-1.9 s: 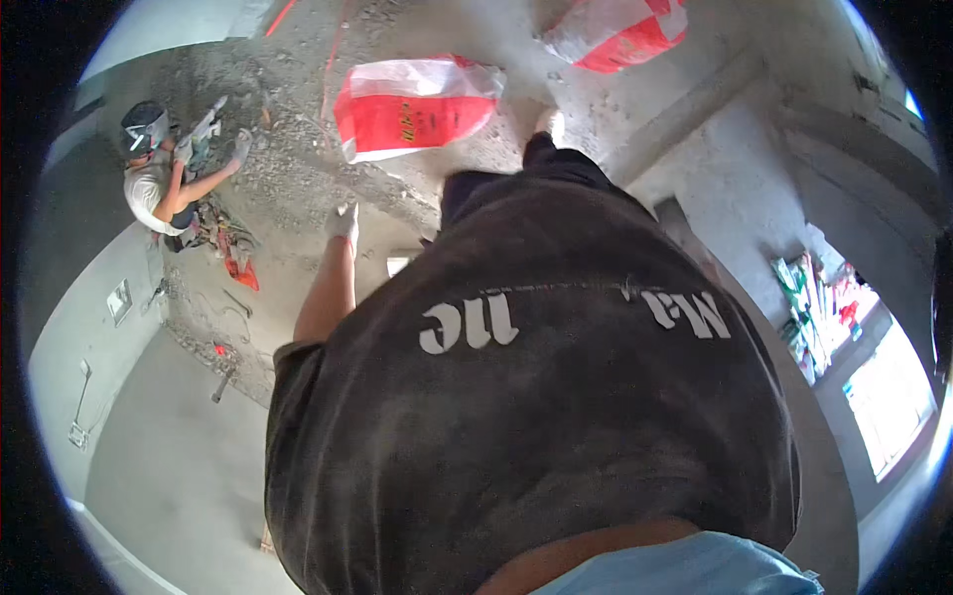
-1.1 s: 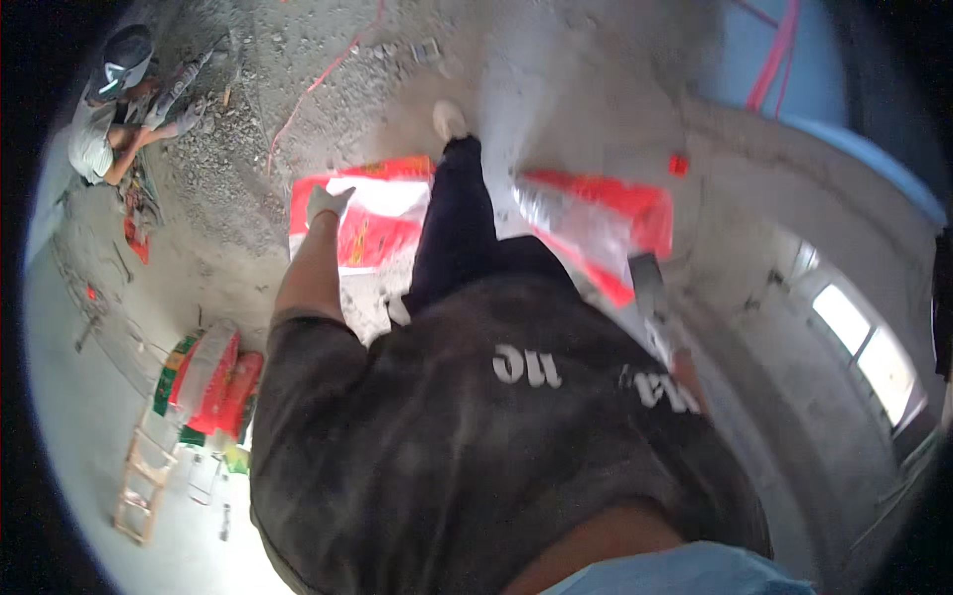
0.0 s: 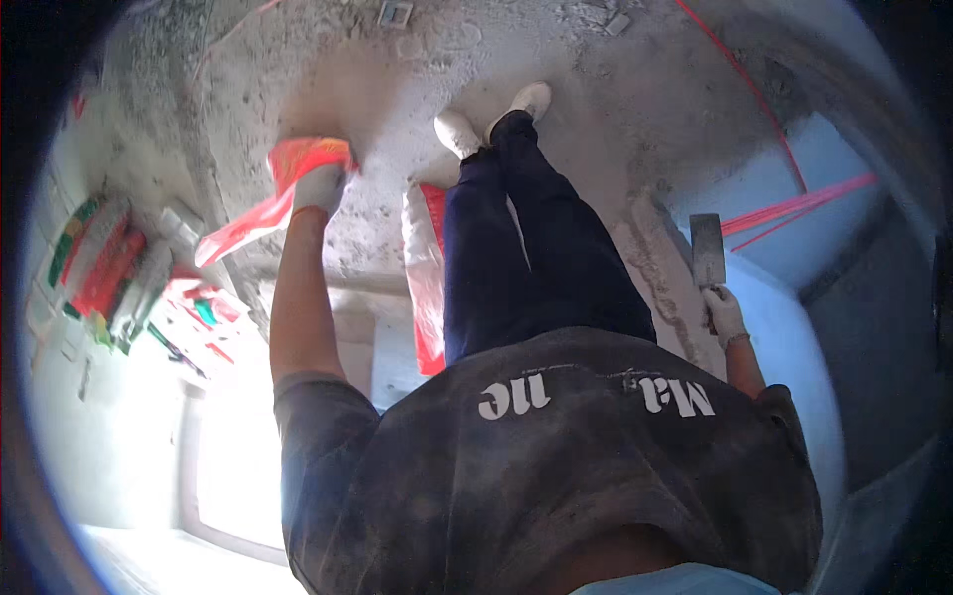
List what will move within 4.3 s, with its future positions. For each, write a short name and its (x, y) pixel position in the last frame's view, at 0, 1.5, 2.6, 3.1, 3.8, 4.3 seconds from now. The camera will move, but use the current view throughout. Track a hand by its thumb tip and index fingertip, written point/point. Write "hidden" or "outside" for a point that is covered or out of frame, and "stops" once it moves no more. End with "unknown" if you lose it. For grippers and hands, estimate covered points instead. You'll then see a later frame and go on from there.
red and white woven sack: (290, 181) (415, 132) (382, 65) (469, 62) (441, 71) (463, 77)
metal trowel: (707, 250) (401, 124) (673, 70) (665, 50) (573, 9) (573, 5)
left hand: (344, 170)/(341, 172) (367, 163)/(383, 172) (439, 92)/(397, 73) (503, 85)/(497, 54) (427, 91)/(382, 98) (454, 97)/(454, 88)
right hand: (704, 290)/(703, 288) (462, 140)/(471, 113) (661, 89)/(664, 96) (642, 58)/(648, 62) (567, 22)/(570, 26) (592, 26)/(597, 29)

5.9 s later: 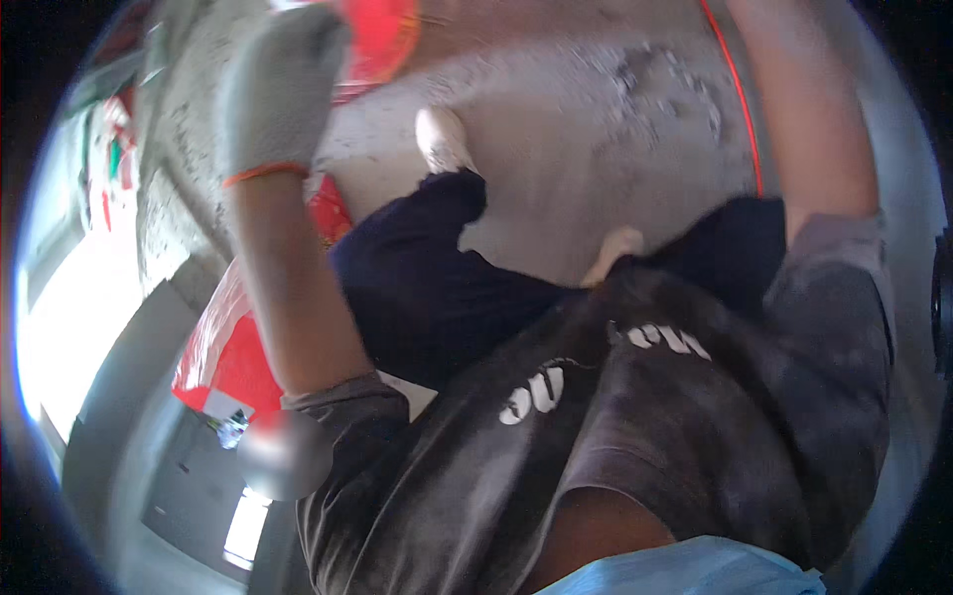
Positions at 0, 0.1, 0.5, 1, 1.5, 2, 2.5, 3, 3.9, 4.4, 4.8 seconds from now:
red and white woven sack: (372, 42) (391, 34) outside outside outside outside (285, 18) (377, 30) outside outside outside
metal trowel: hidden hidden (643, 151) (594, 46) (644, 8) outside hidden hidden (722, 141) (628, 59) (605, 15)
left hand: (346, 25)/(334, 19) (358, 17)/(343, 16) (391, 14)/(380, 8) (400, 30)/(394, 26) outside (379, 5)/(361, 5) outside/(355, 11) outside/(356, 5) (363, 10)/(368, 27) (368, 15)/(375, 31) (384, 13)/(390, 29)

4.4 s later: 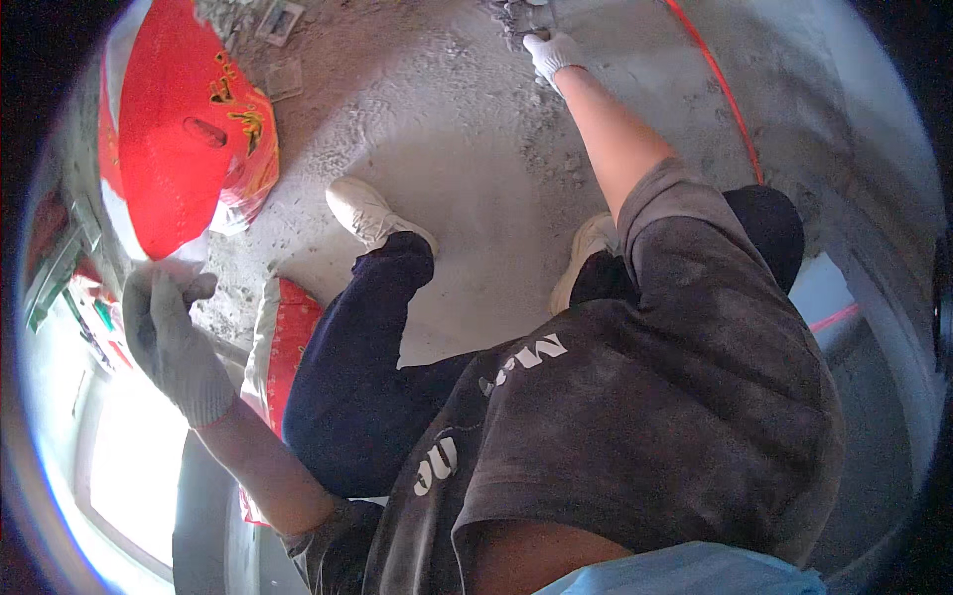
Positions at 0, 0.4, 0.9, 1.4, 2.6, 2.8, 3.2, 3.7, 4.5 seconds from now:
red and white woven sack: (182, 134) (150, 198) (120, 234) (132, 234) (143, 339) (154, 281) (160, 200) (117, 168) (144, 121)
metal trowel: (524, 18) outside outside outside hidden hidden (579, 108) (544, 68) (466, 15)
left hand: (159, 271)/(178, 272) (168, 257)/(186, 262) (161, 188)/(132, 132) (162, 165)/(152, 132) (88, 267)/(69, 233) (102, 235)/(97, 187) (173, 105)/(161, 94) (196, 42)/(198, 57) (119, 138)/(110, 142)
right hand: (526, 40)/(537, 46) (477, 35)/(486, 32) outside outside unknown

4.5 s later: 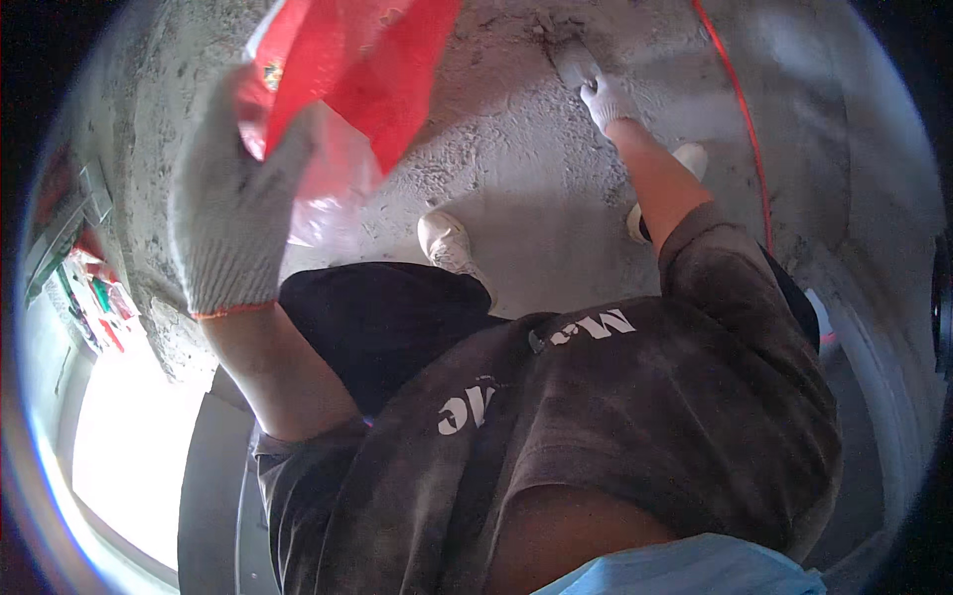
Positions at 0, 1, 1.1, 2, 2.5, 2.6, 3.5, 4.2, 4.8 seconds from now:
red and white woven sack: (350, 97) (302, 95) (300, 96) (353, 24) (365, 42) (370, 44) (354, 101) (355, 115) (324, 129)
metal trowel: (573, 62) outside outside (607, 83) outside outside outside outside (591, 29)
left hand: (304, 103)/(266, 100) (275, 33)/(311, 65) (283, 24)/(318, 57) (204, 56)/(234, 48) (249, 159)/(281, 155) (254, 169)/(291, 168) (288, 78)/(312, 83) (188, 214)/(206, 209) (188, 288)/(181, 262)
right hand: (581, 89)/(593, 84) (692, 21)/(695, 9) outside (611, 112)/(622, 117) outside outside outside outside (612, 46)/(621, 43)

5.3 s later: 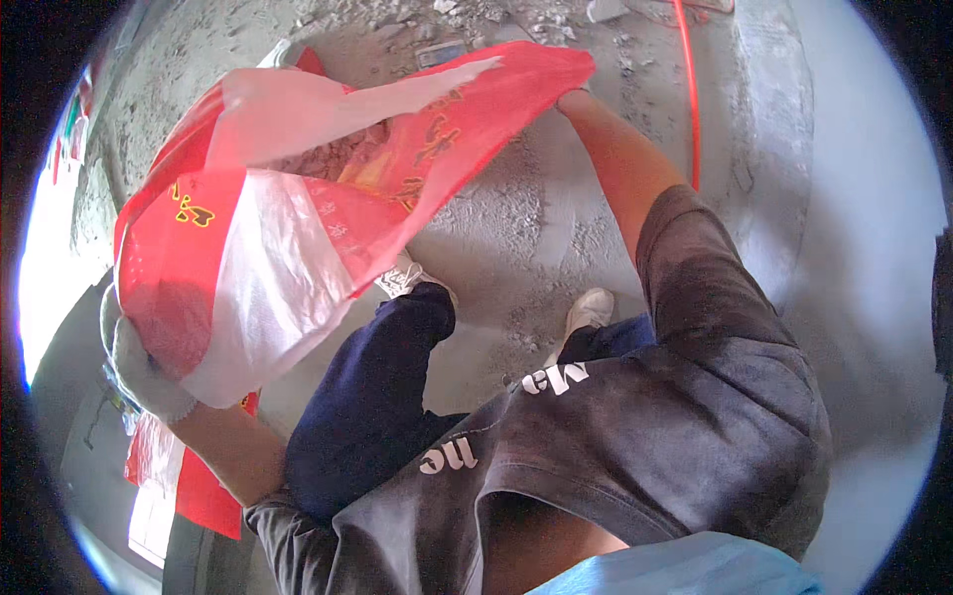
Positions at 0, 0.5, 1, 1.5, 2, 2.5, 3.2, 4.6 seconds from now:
red and white woven sack: (305, 201) (336, 160) (288, 247) (331, 215) (340, 200) (290, 151) (329, 141) (264, 168)
metal trowel: (592, 102) (591, 13) (496, 38) (332, 130) (475, 121) (644, 115) (593, 17) (605, 90)
left hand: (115, 324)/(123, 274) (154, 184)/(160, 148) (133, 141)/(173, 148) (143, 146)/(174, 115) (165, 173)/(168, 162) (112, 241)/(115, 207) (118, 270)/(134, 220) (88, 284)/(91, 255)
right hand: (521, 68)/(528, 60) (622, 34)/(627, 35) (671, 52)/(674, 41) (476, 119)/(544, 47) (650, 173)/(642, 120) (652, 141)/(659, 142) (604, 40)/(613, 43) (625, 140)/(636, 120)

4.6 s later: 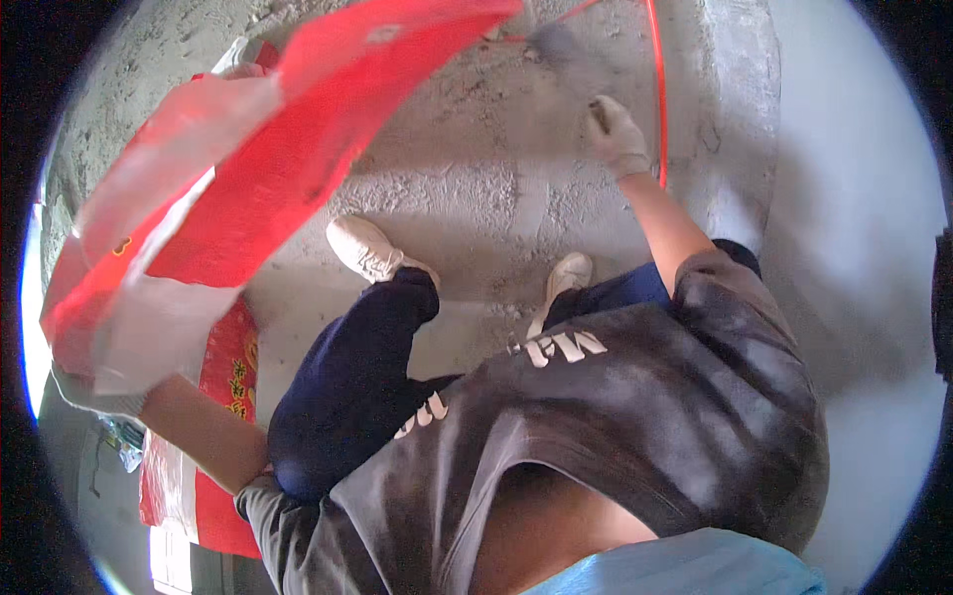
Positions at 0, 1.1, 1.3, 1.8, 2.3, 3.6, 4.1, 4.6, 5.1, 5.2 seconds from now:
red and white woven sack: (238, 171) (214, 199) (210, 204) (211, 205) (226, 165) hidden hidden (228, 119) stops
metal trowel: (573, 62) (479, 71) (471, 82) (493, 83) (583, 68) (536, 116) (552, 123) (575, 153) (548, 162) (546, 163)
white square plastic frame: hidden hidden hidden hidden hidden (500, 76) (537, 85) (551, 101) stops
thin orange cord: (573, 13) (573, 13) (573, 13) (573, 13) (573, 13) (573, 13) (573, 13) (573, 13) (461, 102) (455, 104)
left hand: (72, 330)/(69, 298) (84, 337)/(78, 307) (85, 326)/(79, 297) (85, 324)/(78, 294) (88, 316)/(78, 283) unknown
right hand: (595, 110)/(605, 90) (511, 92)/(509, 73) (502, 102)/(499, 85) (524, 116)/(520, 98) (627, 123)/(623, 103) (556, 150)/(564, 147) (561, 160)/(571, 151) (592, 194)/(602, 189) (552, 201)/(561, 199) (552, 202)/(560, 202)

